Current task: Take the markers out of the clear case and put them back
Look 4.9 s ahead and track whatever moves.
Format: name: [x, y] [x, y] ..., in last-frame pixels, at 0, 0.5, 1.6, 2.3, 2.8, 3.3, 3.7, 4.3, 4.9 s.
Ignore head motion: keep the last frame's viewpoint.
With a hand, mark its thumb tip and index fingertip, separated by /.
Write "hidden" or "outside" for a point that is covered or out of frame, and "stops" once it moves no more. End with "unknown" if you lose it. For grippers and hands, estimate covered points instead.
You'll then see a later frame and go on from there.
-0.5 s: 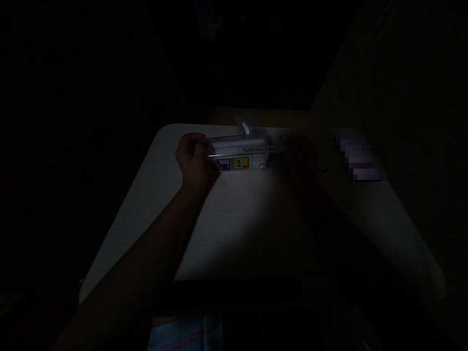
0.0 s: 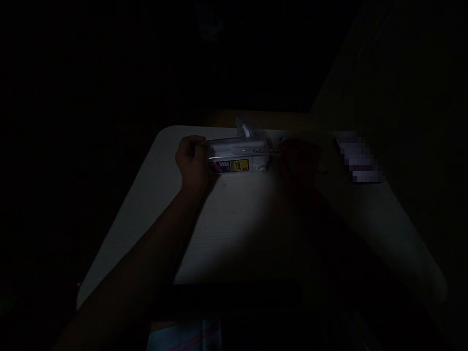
white marker with printed barrel: [281, 153] [294, 156] [308, 155] stops
white marker with pink tip: hidden hidden hidden [239, 152] [240, 152] [268, 151] [289, 157] [290, 161] [297, 159]
right hand: [279, 154]/[275, 147] [287, 157]/[284, 147] [298, 156]/[294, 146] [266, 159]/[261, 155] [272, 160]/[263, 154] [268, 163]/[262, 154] [285, 154]/[279, 146] [282, 162]/[279, 154] [280, 157]/[272, 142]

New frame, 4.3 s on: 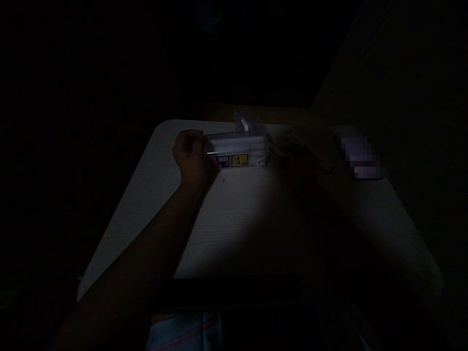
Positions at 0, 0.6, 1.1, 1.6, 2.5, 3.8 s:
white marker: hidden hidden [240, 155] [246, 156] stops
right hand: [282, 158]/[279, 149] [280, 153]/[273, 137] [266, 158]/[260, 157] [276, 153]/[272, 155] [267, 158]/[265, 156] [272, 161]/[262, 156]

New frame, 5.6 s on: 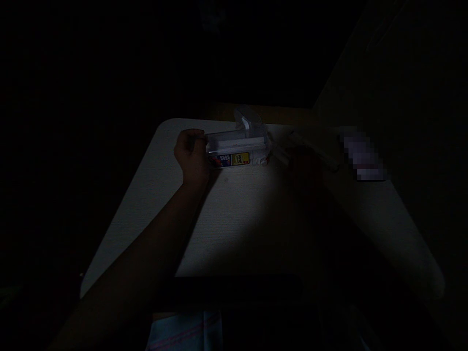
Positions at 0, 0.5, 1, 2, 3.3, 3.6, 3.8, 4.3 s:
white marker: [292, 164] [296, 162] [303, 165] hidden hidden hidden hidden hidden
white marker: hidden hidden [241, 151] [256, 154] [290, 161] [293, 157] [294, 157] hidden
right hand: [290, 159]/[285, 152] [289, 157]/[284, 149] [268, 159]/[261, 146] [278, 157]/[274, 149] [284, 157]/[282, 148] [284, 159]/[280, 148] [283, 156]/[280, 143] [268, 159]/[264, 151]

